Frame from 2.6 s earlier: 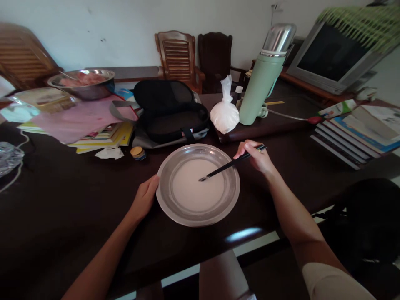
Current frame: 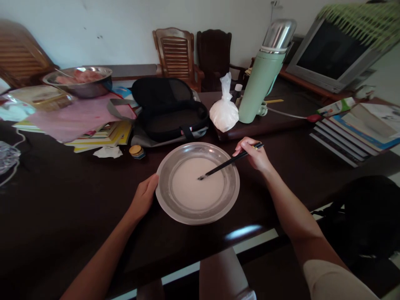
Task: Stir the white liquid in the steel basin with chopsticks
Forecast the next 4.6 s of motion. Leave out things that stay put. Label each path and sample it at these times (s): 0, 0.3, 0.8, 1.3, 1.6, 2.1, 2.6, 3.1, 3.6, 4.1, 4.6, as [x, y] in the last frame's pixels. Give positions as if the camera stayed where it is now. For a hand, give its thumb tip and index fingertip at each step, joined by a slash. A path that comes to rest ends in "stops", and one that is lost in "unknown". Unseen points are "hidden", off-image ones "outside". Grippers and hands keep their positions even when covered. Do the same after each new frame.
pair of black chopsticks: [231, 162] [228, 161] [231, 167] [226, 167] [225, 169] [230, 164] [226, 171] [228, 165] [228, 171] [227, 163] [230, 169]

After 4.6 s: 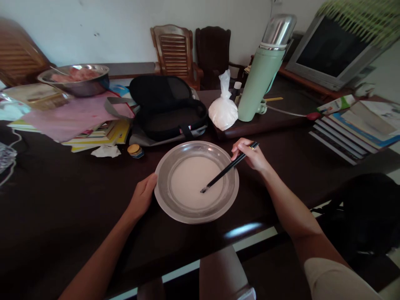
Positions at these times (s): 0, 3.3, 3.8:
left hand: [160, 173]/[167, 180] [139, 182]/[142, 182] [156, 178]/[156, 193]

